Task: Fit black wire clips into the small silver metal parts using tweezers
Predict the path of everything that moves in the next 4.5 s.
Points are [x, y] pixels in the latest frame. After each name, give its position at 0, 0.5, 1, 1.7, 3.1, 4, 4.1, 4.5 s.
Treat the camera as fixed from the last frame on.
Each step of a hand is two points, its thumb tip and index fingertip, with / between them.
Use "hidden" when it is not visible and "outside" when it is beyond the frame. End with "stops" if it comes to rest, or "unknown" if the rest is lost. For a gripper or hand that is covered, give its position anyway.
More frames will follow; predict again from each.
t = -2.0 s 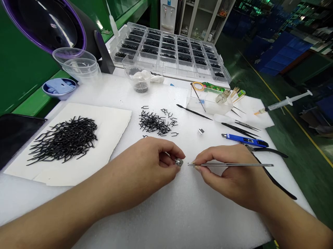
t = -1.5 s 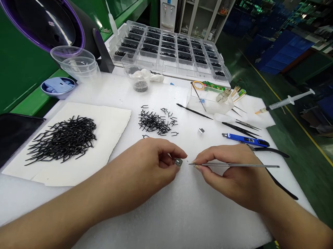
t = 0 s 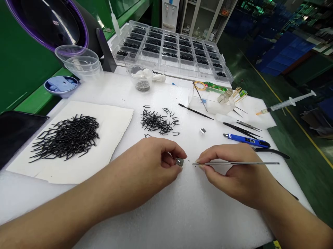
long metal tweezers: [236, 163] [236, 164] [235, 165] [249, 176] [249, 180] [242, 198] [242, 198] [250, 190]
left hand: [183, 165]/[185, 162] [183, 166]/[186, 163] [183, 164]/[185, 161] [186, 167]/[184, 166] [186, 169]/[186, 167] [187, 167]/[192, 168] [186, 165]/[193, 170] [186, 166]/[189, 164]
right hand: [205, 167]/[201, 169] [204, 166]/[201, 168] [205, 167]/[200, 170] [206, 168]/[203, 174] [203, 167]/[200, 174] [200, 174]/[197, 180] [201, 174]/[198, 180] [208, 176]/[205, 176]

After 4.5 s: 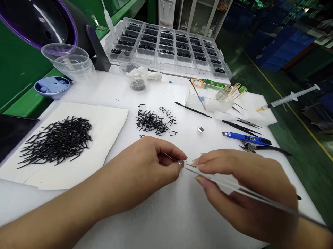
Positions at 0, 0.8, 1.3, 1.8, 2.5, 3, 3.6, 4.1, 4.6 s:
long metal tweezers: [250, 194] [206, 133] [227, 167] [235, 163] [222, 179] [222, 131] [232, 172] [226, 175] [229, 182]
small silver metal block: [181, 164] [183, 157] [184, 157] [185, 157] [182, 158] [182, 157] [184, 157] stops
small silver metal block: [200, 130] [192, 143] [187, 153] [191, 149] [184, 159] [207, 135] [191, 150] [187, 153] [189, 156]
left hand: [183, 167]/[187, 165] [186, 163]/[186, 157] [186, 163]/[192, 169] [185, 163]/[191, 165] [181, 164]/[189, 171] [183, 162]/[186, 156] [186, 163]/[193, 164] [187, 161]/[193, 164] [189, 163]/[195, 159]
right hand: [205, 178]/[202, 179] [202, 133]/[196, 130] [192, 158]/[186, 153] [194, 154]/[190, 150] [192, 163]/[183, 163] [209, 136]/[208, 134] [196, 157]/[189, 152] [194, 158]/[184, 154] [195, 162]/[187, 160]

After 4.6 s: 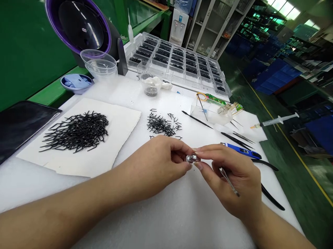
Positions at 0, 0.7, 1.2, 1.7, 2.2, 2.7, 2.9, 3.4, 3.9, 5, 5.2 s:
long metal tweezers: [228, 180] [219, 142] [258, 140] [186, 137] [193, 129] [190, 132] [199, 131] [213, 130] [207, 136] [213, 147] [215, 149]
small silver metal block: [189, 159] [187, 158] [166, 124] [166, 123] [171, 130] [176, 135] [179, 146] [179, 146] [178, 147] [181, 151] [181, 152]
small silver metal block: [195, 158] [206, 143] [208, 147] hidden hidden hidden hidden hidden hidden hidden hidden
black wire clip: hidden hidden hidden hidden hidden hidden hidden [190, 141] [189, 141] [188, 153] [187, 153]
left hand: [193, 164]/[198, 162] [192, 161]/[192, 156] [176, 132]/[173, 124] [177, 129]/[173, 121] unknown
right hand: [200, 163]/[195, 160] [209, 143]/[208, 142] [231, 122]/[213, 131] [180, 139]/[178, 140] [195, 138]/[189, 139] [197, 141]/[193, 140] [194, 137]/[192, 141] [192, 141]/[188, 134] [193, 141]/[189, 146] [195, 154]/[189, 160] [194, 156]/[188, 162]

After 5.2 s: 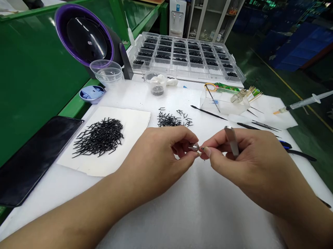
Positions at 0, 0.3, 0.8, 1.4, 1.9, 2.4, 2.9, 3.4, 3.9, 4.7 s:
long metal tweezers: [232, 142] [231, 144] [228, 147] [209, 148] [208, 147] [207, 147] [209, 147] [208, 147] [206, 146] [226, 132]
small silver metal block: [195, 147] [195, 149] [195, 150] [189, 154] [189, 154] [188, 153] [189, 153] [189, 153] [189, 153] [178, 153]
black wire clip: [201, 149] [200, 150] [199, 151] hidden hidden hidden hidden hidden hidden [202, 140]
left hand: [196, 152]/[198, 150] [194, 152]/[196, 153] [191, 152]/[196, 152] [180, 150]/[177, 165] [178, 151]/[179, 163] [180, 152]/[176, 167] [179, 149]/[178, 164] [181, 150]/[185, 157] [181, 151]/[185, 160] [187, 155]/[192, 151]
right hand: [209, 151]/[204, 158] [209, 153]/[203, 160] [209, 155]/[202, 162] [200, 157]/[197, 163] [198, 156]/[194, 162] [197, 156]/[195, 163] [199, 155]/[197, 163] [200, 157]/[196, 162] [199, 156]/[196, 161] [204, 143]/[205, 151]

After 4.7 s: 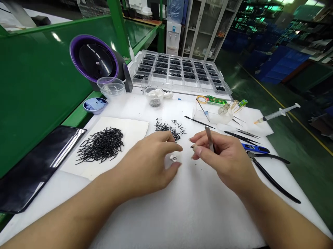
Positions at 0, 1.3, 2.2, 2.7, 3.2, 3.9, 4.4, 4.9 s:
long metal tweezers: [210, 140] [204, 163] [207, 168] [222, 134] [233, 139] [220, 150] stops
black wire clip: [192, 147] [189, 158] [184, 160] hidden hidden hidden hidden hidden
left hand: [181, 160]/[185, 156] [182, 163]/[180, 169] [180, 160]/[177, 166] [100, 145]/[93, 155] unknown
right hand: [194, 149]/[194, 156] [198, 170]/[199, 174] [196, 164]/[206, 173] [212, 124]/[211, 141] [208, 146]/[205, 147] [210, 162]/[206, 163] stops

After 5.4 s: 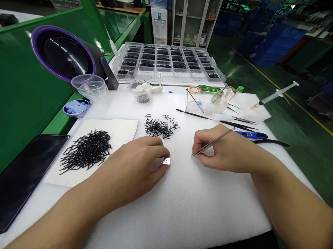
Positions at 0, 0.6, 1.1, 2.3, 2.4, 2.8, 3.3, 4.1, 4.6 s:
long metal tweezers: [212, 142] [214, 142] [220, 154] [218, 177] [218, 179] [226, 176] [219, 145] stops
small silver metal block: [166, 161] [170, 158] [175, 162] [174, 157] stops
left hand: [165, 162]/[168, 163] [167, 163]/[169, 160] [174, 164]/[177, 166] [176, 161]/[181, 156] [175, 160]/[182, 156] [175, 161]/[179, 159] [175, 159]/[177, 157] stops
right hand: [203, 155]/[201, 158] [203, 155]/[200, 157] [192, 161]/[190, 164] [190, 161]/[186, 170] [190, 161]/[186, 170] [192, 162]/[189, 167] [204, 159]/[198, 160] stops

